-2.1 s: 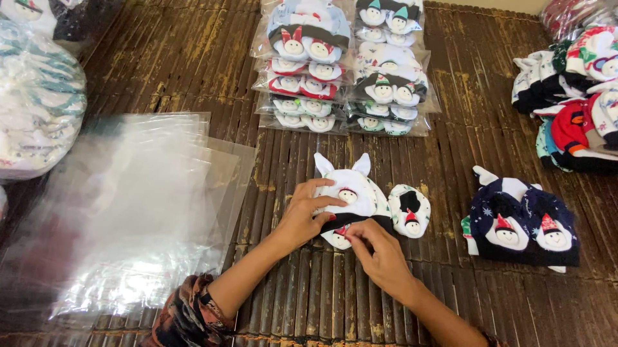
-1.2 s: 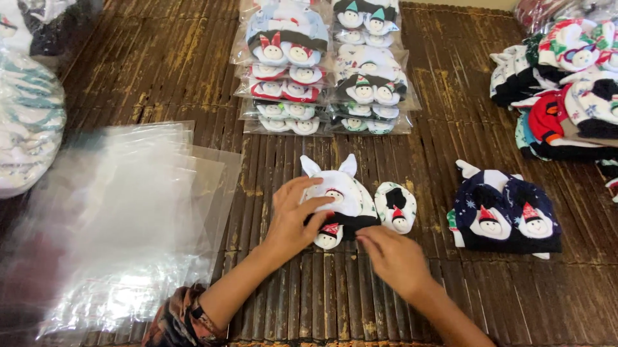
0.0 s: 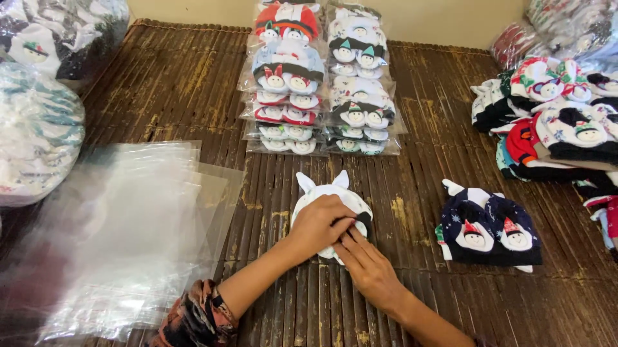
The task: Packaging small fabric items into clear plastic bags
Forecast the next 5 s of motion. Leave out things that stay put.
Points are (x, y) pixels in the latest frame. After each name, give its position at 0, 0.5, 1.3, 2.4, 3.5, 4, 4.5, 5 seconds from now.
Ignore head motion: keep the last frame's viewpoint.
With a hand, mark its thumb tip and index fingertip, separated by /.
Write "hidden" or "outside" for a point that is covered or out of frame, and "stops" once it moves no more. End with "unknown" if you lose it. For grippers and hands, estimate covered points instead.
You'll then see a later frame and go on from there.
white snowman baby bootie: (326, 253) (331, 249) (338, 242) (330, 244) stops
white snowman baby bootie: (358, 229) (360, 232) (363, 236) stops
clear plastic bag: hidden hidden hidden hidden hidden (139, 226) (144, 230) (262, 176)
left hand: (348, 222)/(351, 218) (345, 236)/(348, 227) (335, 242)/(337, 223) (324, 232)/(327, 225) (329, 232)/(337, 210) (224, 208)/(228, 189) (131, 221)/(131, 223) (247, 191)/(249, 187)
right hand: (349, 259)/(336, 242) (352, 268)/(346, 245) (363, 236)/(364, 226) (368, 231)/(366, 215) (360, 240)/(360, 218) (374, 230)/(371, 215) (375, 233)/(369, 224) (317, 254)/(316, 214)

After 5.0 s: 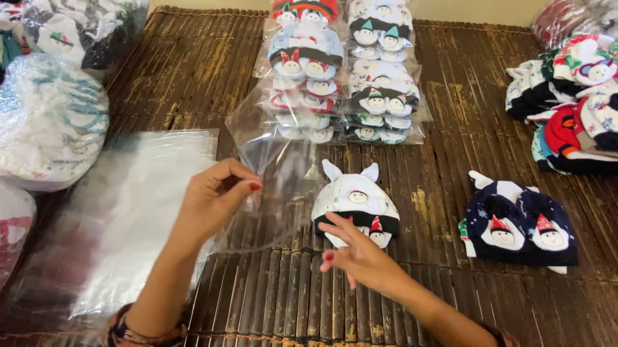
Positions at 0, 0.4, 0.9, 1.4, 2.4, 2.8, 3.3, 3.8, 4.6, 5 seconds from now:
white baby hat with ears and black brim: (355, 200) (355, 200) (355, 200) (347, 207) (378, 252) (385, 250) (397, 246) (380, 243) (368, 245) (375, 224)
white snowman baby bootie: (341, 241) (341, 241) (341, 241) (338, 245) (381, 294) (377, 298) (378, 296) (380, 293) (370, 291) (375, 273)
white snowman baby bootie: (379, 235) (379, 235) (379, 235) (369, 243) (410, 286) hidden hidden hidden (402, 272) (401, 257)
clear plastic bag: (270, 173) (293, 181) (319, 189) (313, 182) (342, 191) (338, 193) (349, 188) (340, 187) (343, 203) (352, 196)
left hand: (257, 187)/(259, 184) (291, 203)/(284, 178) (311, 229)/(319, 222) (299, 200)/(295, 201) (360, 238)/(367, 220) (363, 219)/(367, 202) (390, 249)/(395, 216) (381, 239)/(387, 212) (371, 245)/(382, 218) (373, 258)/(392, 231)
right hand: (329, 253)/(329, 211) (339, 215)/(339, 228) (388, 193)/(379, 203) (350, 209)/(365, 207) (393, 254)/(408, 236) (360, 269)/(362, 231) (355, 256)/(365, 247) (367, 255)/(372, 251) (396, 247)/(397, 236) (415, 242)/(414, 230)

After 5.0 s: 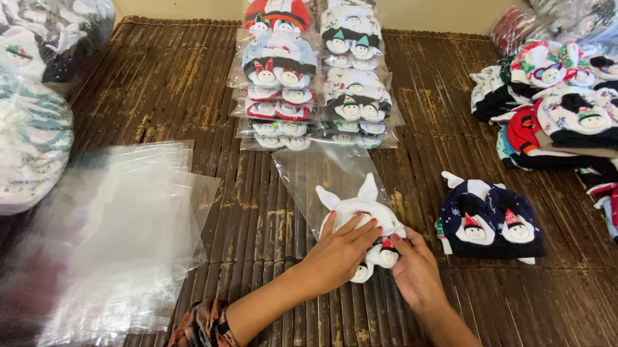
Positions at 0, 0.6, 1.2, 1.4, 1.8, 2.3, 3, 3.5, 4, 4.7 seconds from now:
white baby hat with ears and black brim: (359, 224) (356, 225) (349, 208) (355, 223) (352, 212) stops
white snowman baby bootie: (361, 272) (359, 270) (342, 248) (346, 267) (343, 256) (344, 250) stops
white snowman baby bootie: (385, 254) (387, 255) (372, 241) (377, 262) (373, 247) (376, 242) (372, 244) (372, 247) hidden hidden
clear plastic bag: (336, 198) (335, 205) (334, 194) (344, 202) (349, 200) (350, 203) (350, 200) (350, 202) stops
left hand: (359, 257)/(376, 229) (350, 280)/(360, 232) (332, 257)/(340, 212) (326, 267)/(348, 224) (314, 253)/(338, 227) (335, 246)/(336, 213) (337, 246)/(346, 222) (337, 246)/(344, 221) stops
right hand: (398, 239)/(396, 227) (402, 267)/(389, 213) (390, 245)/(378, 212) (397, 265)/(384, 231) (394, 249)/(400, 250) (386, 270)/(385, 266) (373, 247)/(376, 231) (364, 262)/(381, 230) (357, 242)/(352, 242) (364, 248)/(366, 242)

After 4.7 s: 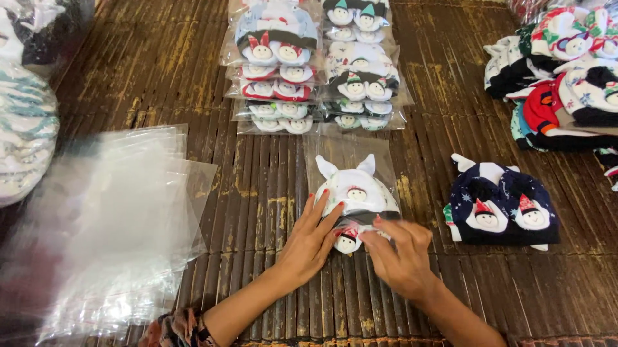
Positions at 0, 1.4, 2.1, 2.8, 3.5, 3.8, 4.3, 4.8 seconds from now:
white baby hat with ears and black brim: (354, 197) (353, 204) (343, 165) (349, 161) (344, 163) (348, 158) (350, 172) (345, 168)
white snowman baby bootie: (348, 241) hidden (328, 202) (337, 196) (332, 198) (336, 178) (336, 204) (347, 204)
white snowman baby bootie: hidden hidden (363, 200) (368, 192) (363, 194) (370, 177) (368, 204) (376, 192)
left hand: (334, 234)/(342, 206) (354, 257)/(370, 226) (355, 257)/(370, 230) (309, 206)/(298, 178) (304, 214)/(303, 213) (300, 189)/(300, 190) (301, 220)/(302, 218) (317, 205)/(303, 190)
right hand: (364, 236)/(366, 230) (351, 266)/(356, 238) (326, 200)/(333, 173) (408, 203)/(404, 205) (394, 204)/(392, 208) (403, 184)/(399, 187) (399, 210)/(393, 214) (394, 178)/(399, 175)

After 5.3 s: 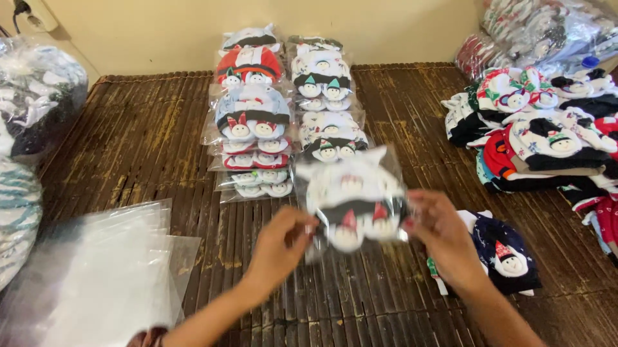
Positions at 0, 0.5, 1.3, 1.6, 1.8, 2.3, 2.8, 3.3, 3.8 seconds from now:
white baby hat with ears and black brim: (352, 188) (335, 117) stops
white snowman baby bootie: (345, 235) (328, 145) (323, 143) stops
white snowman baby bootie: (380, 227) (353, 142) stops
clear plastic bag: (354, 204) (336, 127) stops
navy baby hat with white ears: (492, 253) (492, 253) (492, 253) (492, 253) (479, 243) (380, 257) (349, 287) (346, 282) (346, 282)
navy snowman baby bootie: (460, 256) (460, 256) (460, 256) (460, 256) (456, 239) (393, 268) (328, 298) (326, 296) (329, 292)
navy snowman baby bootie: (507, 253) (507, 253) (507, 253) (507, 253) (498, 239) (430, 264) (365, 288) (368, 283) (406, 272)
left hand: (308, 235)/(315, 224) (310, 146)/(311, 143) (335, 263)/(339, 246) (353, 309)/(359, 292) (353, 313)/(363, 297) (331, 267)/(349, 275) (325, 276)/(321, 242) (332, 281)/(329, 262) (329, 277)/(329, 242)
right hand: (407, 229)/(409, 199) (370, 154)/(370, 128) (453, 224)/(439, 204) (457, 313)/(453, 254) (471, 269)/(461, 243) (394, 293)/(389, 264) (371, 274)/(381, 251) (375, 268)/(382, 262) (372, 276)/(370, 263)

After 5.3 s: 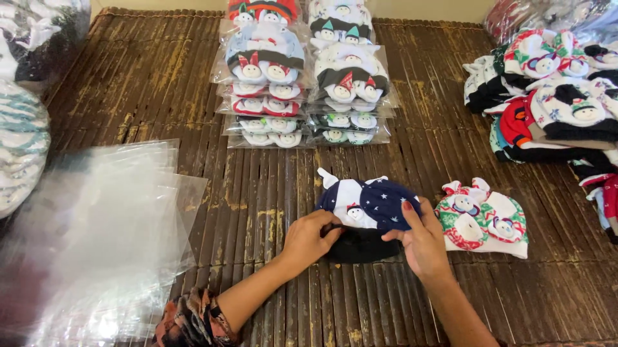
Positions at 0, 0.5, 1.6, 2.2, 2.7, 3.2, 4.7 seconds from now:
navy baby hat with white ears: (359, 218) (357, 212) stops
navy snowman baby bootie: (391, 207) (355, 246) (348, 244) (346, 248) (349, 247) stops
left hand: (336, 231)/(339, 224) (341, 227)/(344, 220) (330, 233)/(344, 218) (328, 239)/(343, 237) (334, 241)/(343, 239) (333, 239)/(342, 238) (329, 246)/(335, 246)
right hand: (405, 201)/(402, 201) (361, 258)/(354, 238) (354, 253)/(356, 237) (355, 254)/(357, 248) (366, 240)/(361, 235) (360, 246)/(358, 240) (359, 243)/(358, 240)

